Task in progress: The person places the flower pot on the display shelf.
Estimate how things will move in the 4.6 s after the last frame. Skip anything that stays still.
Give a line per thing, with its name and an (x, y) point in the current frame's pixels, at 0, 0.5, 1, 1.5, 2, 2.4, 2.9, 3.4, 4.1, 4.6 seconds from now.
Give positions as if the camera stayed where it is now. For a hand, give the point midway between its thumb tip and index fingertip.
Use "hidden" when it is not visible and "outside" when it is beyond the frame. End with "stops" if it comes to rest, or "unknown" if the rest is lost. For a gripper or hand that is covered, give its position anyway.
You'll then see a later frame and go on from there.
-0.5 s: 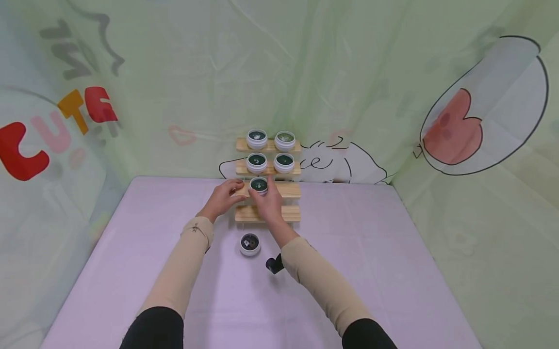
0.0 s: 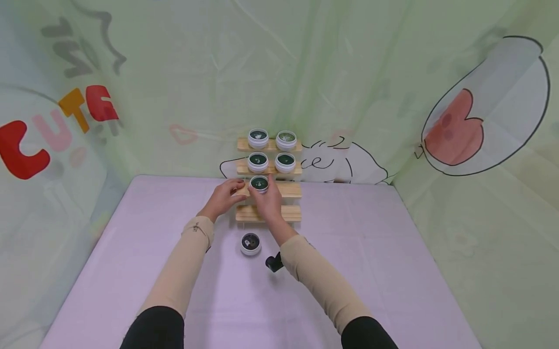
right hand: (273, 180) (275, 183) (282, 197) (276, 219) (268, 235) (265, 239) (263, 239) (263, 239) (264, 238) (272, 234)

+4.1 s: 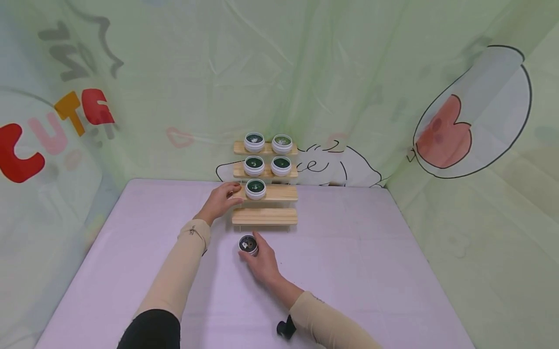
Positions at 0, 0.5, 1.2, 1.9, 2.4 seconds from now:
small white pot with dark plant: (248, 245) (256, 239) (265, 239) (271, 223) (282, 201)
right hand: (261, 240) (269, 236) (276, 234) (284, 218) (295, 196)

